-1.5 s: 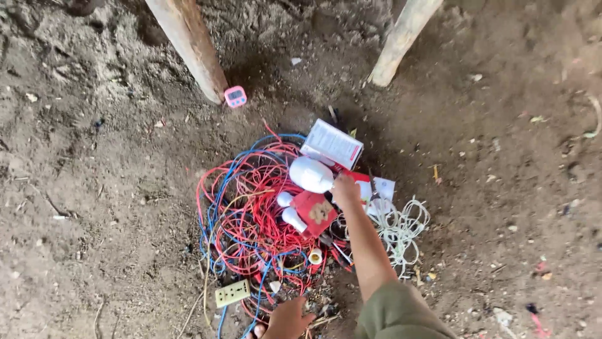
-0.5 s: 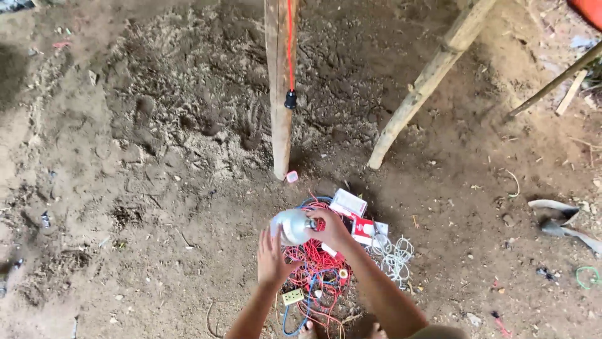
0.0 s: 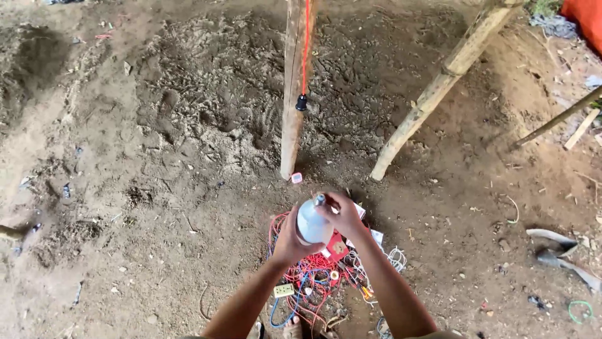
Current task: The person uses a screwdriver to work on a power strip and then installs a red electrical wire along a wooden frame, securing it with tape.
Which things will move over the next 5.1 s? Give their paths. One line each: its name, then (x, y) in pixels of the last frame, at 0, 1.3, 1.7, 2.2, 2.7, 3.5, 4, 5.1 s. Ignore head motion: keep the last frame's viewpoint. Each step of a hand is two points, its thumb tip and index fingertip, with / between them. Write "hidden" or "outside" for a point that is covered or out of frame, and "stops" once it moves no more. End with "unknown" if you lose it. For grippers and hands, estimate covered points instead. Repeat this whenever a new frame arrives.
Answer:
large white light bulb: (314, 221) (292, 144) (293, 141) (305, 159) (281, 159) (275, 124) (268, 102) (284, 102)
red electrical wire with black lamp socket: (304, 83) (304, 83) (307, 90) (309, 92) (305, 105) (301, 72) (309, 78) (309, 78)
left hand: (326, 249)/(296, 206) (289, 96)/(282, 88) (305, 100)/(299, 96) (306, 100)/(309, 108) (298, 122)/(303, 125) (289, 79)/(295, 78) (296, 86)/(308, 89) (303, 79)/(306, 89)
right hand: (317, 209)/(319, 194) (279, 150)/(310, 143) (280, 150)/(313, 139) (285, 180)/(327, 148) (259, 175)/(305, 151) (277, 116)/(286, 123) (277, 93)/(269, 99) (261, 113)/(303, 112)

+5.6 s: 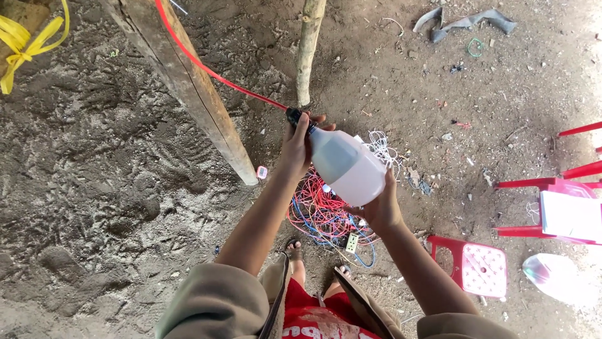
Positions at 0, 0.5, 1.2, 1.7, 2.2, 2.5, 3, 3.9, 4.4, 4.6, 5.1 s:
large white light bulb: (347, 167) (346, 162) (340, 176) (338, 161) (332, 171) (334, 166) (336, 164) (325, 161) (329, 167) (328, 166) (325, 159)
red electrical wire with black lamp socket: (273, 103) (267, 110) (276, 105) (258, 112) (267, 102) (261, 111) (264, 104) (255, 111) (264, 99) (259, 112) (253, 106)
left hand: (305, 115)/(308, 113) (293, 116)/(301, 119) (299, 118)/(310, 122) (287, 115)/(295, 121) (296, 115)/(304, 118) (286, 117)/(297, 123) (293, 112)/(302, 117) (286, 115)/(294, 122) (297, 111)/(304, 119) (288, 117)/(296, 127) (290, 112)/(299, 121)
right hand: (398, 170)/(365, 168) (342, 205)/(393, 157) (389, 169)/(351, 180) (346, 186)/(369, 157) (381, 171)/(336, 202) (344, 191)/(386, 142) (379, 162)/(352, 166) (326, 202)/(362, 154) (374, 167)/(322, 193) (377, 162)/(349, 162) (364, 164)/(339, 177)

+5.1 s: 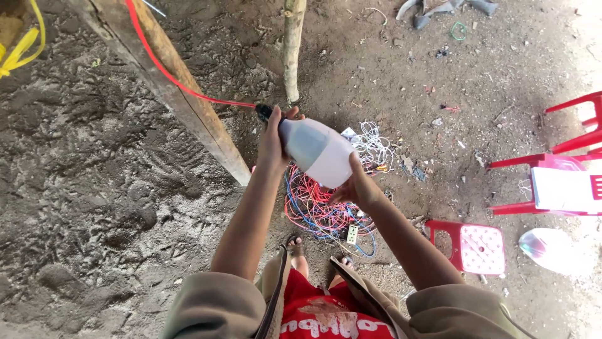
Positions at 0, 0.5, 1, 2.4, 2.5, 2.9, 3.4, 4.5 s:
left hand: (280, 108)/(290, 116) (271, 112)/(287, 121) (274, 109)/(286, 119) (289, 101)/(298, 105) (289, 104)/(296, 107) (290, 105)/(295, 110) (279, 93)/(291, 106) (288, 101)/(294, 105)
right hand: (358, 153)/(335, 169) (349, 160)/(352, 134) (336, 172)/(350, 139) (318, 179)/(351, 134) (319, 177)/(349, 134) (329, 167)/(346, 141) (321, 177)/(341, 149) (309, 182)/(348, 144)

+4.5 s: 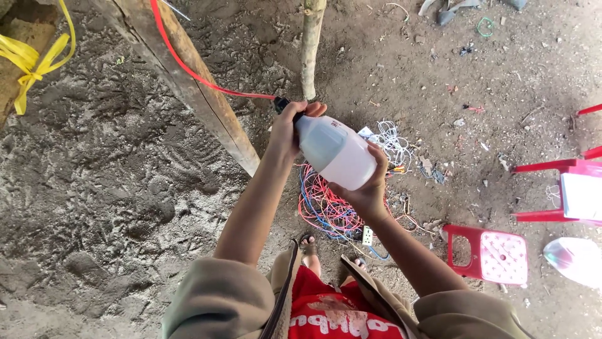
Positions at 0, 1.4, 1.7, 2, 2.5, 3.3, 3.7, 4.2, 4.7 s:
large white light bulb: (336, 153) (328, 160) (326, 160) (325, 160) (292, 157) (259, 153) (256, 154) (257, 151) (213, 139)
red electrical wire with black lamp socket: (260, 96) (260, 108) (259, 109) (259, 123) (248, 128) (233, 118) (230, 116) (232, 98) (183, 27)
left hand: (308, 104)/(314, 108) (298, 119)/(303, 121) (299, 119)/(299, 120) (292, 127)/(295, 131) (278, 132)/(273, 134) (257, 136)/(247, 136) (253, 135)/(240, 131) (241, 117)/(232, 118) (191, 37)/(166, 26)
right hand: (327, 187)/(369, 150) (356, 159)/(340, 164) (354, 159)/(336, 167) (359, 154)/(338, 163) (341, 174)/(344, 182) (346, 175)/(348, 183) (343, 178)/(348, 182) (353, 178)/(355, 180) (285, 92)/(286, 105)

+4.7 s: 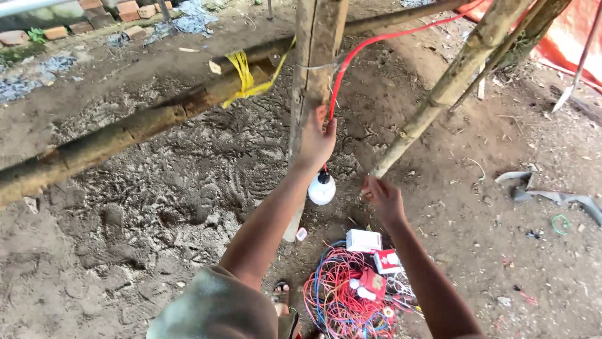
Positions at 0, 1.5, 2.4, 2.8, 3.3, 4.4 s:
red electrical wire with black lamp socket: (332, 111) (333, 97) (333, 99) (333, 107) (334, 130) (334, 130)
left hand: (337, 119)/(326, 107) (324, 90)/(321, 91) (324, 91)/(323, 91) (328, 101)/(325, 98) (303, 150)/(306, 155) (324, 274)/(320, 269)
right hand: (371, 179)/(365, 189) (352, 81)/(354, 82) (379, 46)/(383, 52) (364, 66)/(365, 64) (390, 106)/(385, 103) (423, 329)/(422, 333)

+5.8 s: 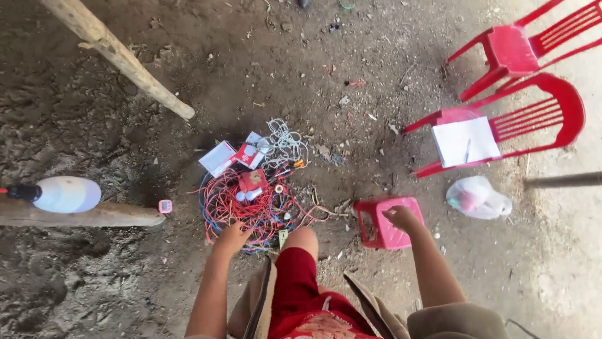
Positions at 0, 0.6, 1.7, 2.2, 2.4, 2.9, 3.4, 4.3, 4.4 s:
red electrical wire with black lamp socket: (8, 191) (8, 191) (8, 191) (8, 191) (8, 191) outside outside outside outside
left hand: (252, 229)/(243, 225) (259, 74)/(248, 83) outside outside outside outside outside outside outside
right hand: (382, 213)/(386, 213) (392, 50)/(395, 50) outside outside outside outside outside outside outside

